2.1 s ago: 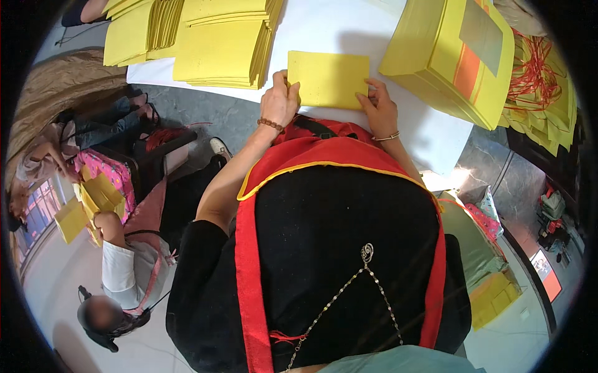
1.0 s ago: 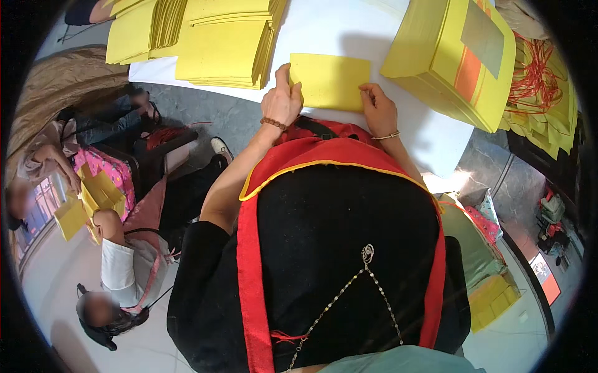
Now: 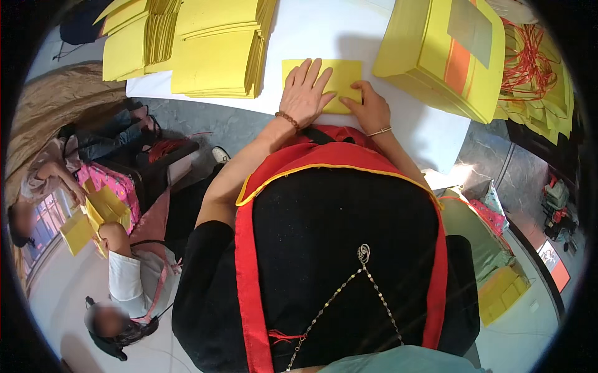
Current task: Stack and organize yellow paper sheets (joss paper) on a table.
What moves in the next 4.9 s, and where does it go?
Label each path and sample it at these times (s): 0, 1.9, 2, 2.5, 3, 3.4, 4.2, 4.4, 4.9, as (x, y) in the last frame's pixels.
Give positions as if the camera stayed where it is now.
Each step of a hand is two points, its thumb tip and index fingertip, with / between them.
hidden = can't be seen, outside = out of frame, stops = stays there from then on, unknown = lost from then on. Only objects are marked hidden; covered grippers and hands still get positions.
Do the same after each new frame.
thin folded yellow paper bundle: (329, 86) (324, 86) (322, 86) (328, 84) (333, 84) (332, 84) (214, 57) stops
left hand: (332, 93)/(329, 69) (312, 73)/(311, 59) (310, 74)/(310, 59) (324, 89)/(327, 70) (324, 85)/(328, 69) (319, 85)/(323, 70) (184, 65)/(177, 58) (191, 68)/(182, 61) (179, 72)/(187, 64)
right hand: (343, 98)/(356, 86) (319, 106)/(331, 72) (322, 102)/(334, 71) (335, 94)/(345, 66) (359, 91)/(371, 83) (343, 88)/(341, 84) (247, 68)/(249, 45) (251, 64)/(254, 48) (242, 86)/(230, 57)

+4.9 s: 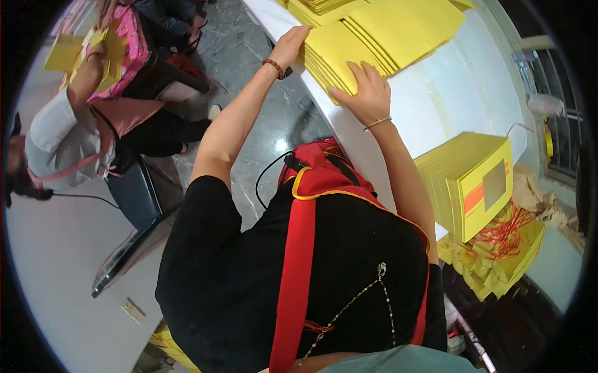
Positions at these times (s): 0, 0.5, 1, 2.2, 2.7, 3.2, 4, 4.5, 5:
stack of folded plain yellow paper: (338, 60) (338, 61) (339, 66) (352, 64) (349, 66) (347, 67) (339, 65) (336, 62) (335, 59)
left hand: (306, 30)/(310, 30) (308, 20)/(310, 43) (282, 38)/(307, 42) (325, 65)/(309, 40) (329, 63)/(313, 41) (335, 63)/(314, 42) (340, 69)/(303, 47) (308, 57)/(288, 50) (312, 50)/(287, 45)

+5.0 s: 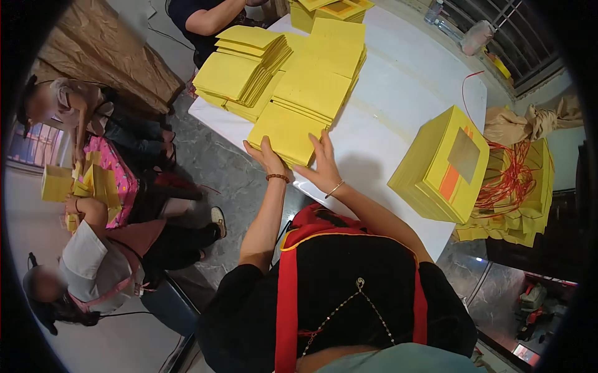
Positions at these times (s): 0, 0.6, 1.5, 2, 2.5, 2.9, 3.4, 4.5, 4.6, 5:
tall joss paper stack with foil square and orange stripe: (442, 165) (442, 165) (442, 165) (442, 165) (442, 165) (442, 170) (435, 163) (453, 172) (455, 175) (458, 189)
left hand: (264, 137)/(246, 140) (264, 132)/(244, 140) (297, 159)/(292, 144) (328, 164)/(334, 150) (387, 145)/(386, 153) (402, 145)/(403, 151) (403, 145)/(404, 155) (425, 167)/(420, 180) stops
right hand: (297, 167)/(312, 135) (307, 149)/(322, 129) (379, 223)/(388, 206) (401, 234)/(414, 226) (404, 232)/(414, 226) (450, 213)/(432, 201) (446, 181)/(423, 176) (447, 198)/(437, 189) (448, 199)/(439, 191) (457, 222)/(452, 210)

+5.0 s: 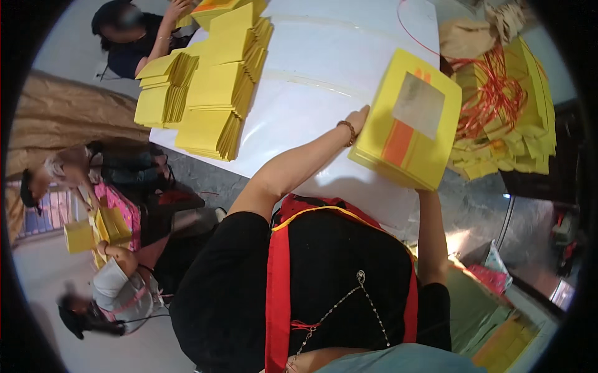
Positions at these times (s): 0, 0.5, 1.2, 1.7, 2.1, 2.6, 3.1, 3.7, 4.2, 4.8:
stack of folded plain yellow paper: (208, 133) (208, 133) (208, 133) (208, 133) (208, 133) (208, 133) (208, 133) (208, 133) (212, 135) (235, 146)
left hand: (372, 107)/(373, 122) (366, 107)/(372, 117) (371, 115)/(369, 113) (309, 163)/(315, 164) (294, 173)/(301, 174) (309, 152)/(316, 152) (310, 160)/(315, 157) (185, 133)/(179, 132) (198, 139)/(198, 134) (224, 172)/(232, 136)
right hand: (431, 160)/(420, 147) (428, 151)/(419, 143) (442, 151)/(432, 142) (410, 206)/(401, 209) (330, 187)/(323, 190) (339, 190)/(335, 191) (343, 188)/(341, 189) (267, 137)/(273, 142) (221, 137)/(229, 136) (255, 172)/(275, 132)

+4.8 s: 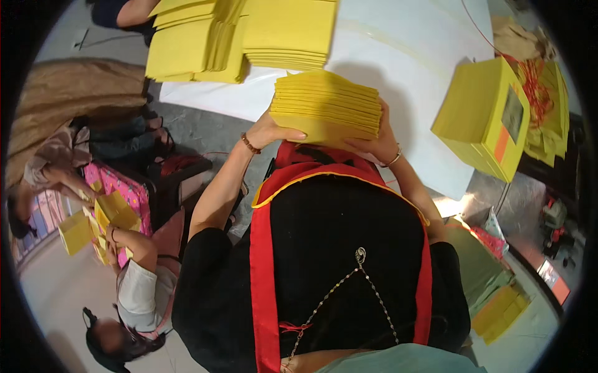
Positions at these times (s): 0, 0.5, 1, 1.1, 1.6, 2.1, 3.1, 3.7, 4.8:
stack of folded plain yellow paper: (326, 108) (372, 110) (372, 104) (373, 102) (394, 73) (388, 81) (381, 91) (381, 98) (385, 87)
left hand: (305, 140)/(300, 92) (341, 134)/(335, 72) (346, 124)/(346, 85) (347, 120)/(343, 82) (364, 84)/(355, 54) (364, 107)/(352, 51) (379, 109)/(347, 61) (367, 130)/(369, 84) (364, 123)/(323, 48)
right hand: (346, 141)/(368, 96) (380, 146)/(411, 96) (378, 132)/(406, 96) (380, 131)/(405, 93) (396, 104)/(401, 86) (397, 136)/(410, 74) (381, 107)/(393, 73) (371, 133)/(373, 103) (397, 118)/(414, 74)

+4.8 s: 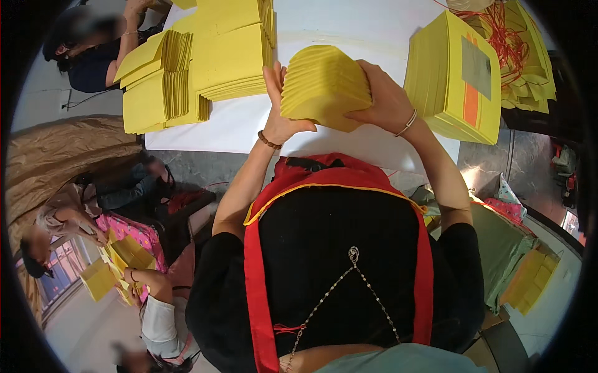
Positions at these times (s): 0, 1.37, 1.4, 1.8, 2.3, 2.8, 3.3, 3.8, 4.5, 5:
stack of folded plain yellow paper: (325, 88) (340, 98) (340, 98) (340, 93) (335, 93) (337, 92) (332, 102) (335, 91) (328, 96) (332, 92)
left hand: (317, 129)/(265, 68) (318, 118)/(311, 88) (318, 118)/(311, 88) (319, 116)/(310, 85) (315, 117)/(307, 86) (318, 116)/(310, 87) (311, 82)/(308, 85) (308, 79)/(302, 67) (310, 83)/(305, 71) (306, 80)/(305, 72)
right hand: (351, 115)/(356, 65) (370, 117)/(381, 75) (364, 124)/(381, 77) (357, 132)/(387, 74) (394, 78)/(375, 64) (354, 116)/(374, 74) (360, 90)/(350, 93) (367, 85)/(348, 92) (344, 113)/(347, 82) (338, 128)/(326, 104)

